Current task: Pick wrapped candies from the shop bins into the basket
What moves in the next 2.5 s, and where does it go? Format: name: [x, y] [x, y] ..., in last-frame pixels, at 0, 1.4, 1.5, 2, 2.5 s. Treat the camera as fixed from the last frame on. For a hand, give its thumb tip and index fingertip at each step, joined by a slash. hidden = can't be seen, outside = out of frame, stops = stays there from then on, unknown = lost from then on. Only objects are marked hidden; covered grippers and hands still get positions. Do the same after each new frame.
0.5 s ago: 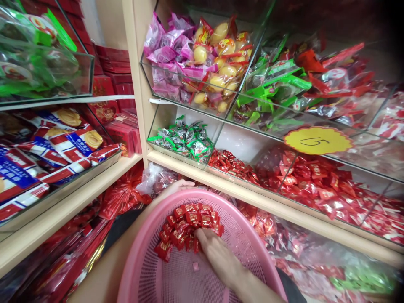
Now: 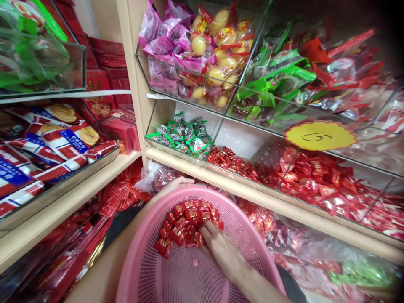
red wrapped candy: hidden [209, 247] [209, 247] [182, 260] [177, 261]
left hand: [190, 177]/[195, 182] [191, 179]/[196, 184] [192, 179]/[198, 184] [163, 209]/[162, 210] [191, 180]/[196, 184]
right hand: [208, 244]/[201, 241] [214, 254]/[210, 239] [214, 254]/[209, 240] [193, 268]/[185, 257] [190, 261]/[185, 256]

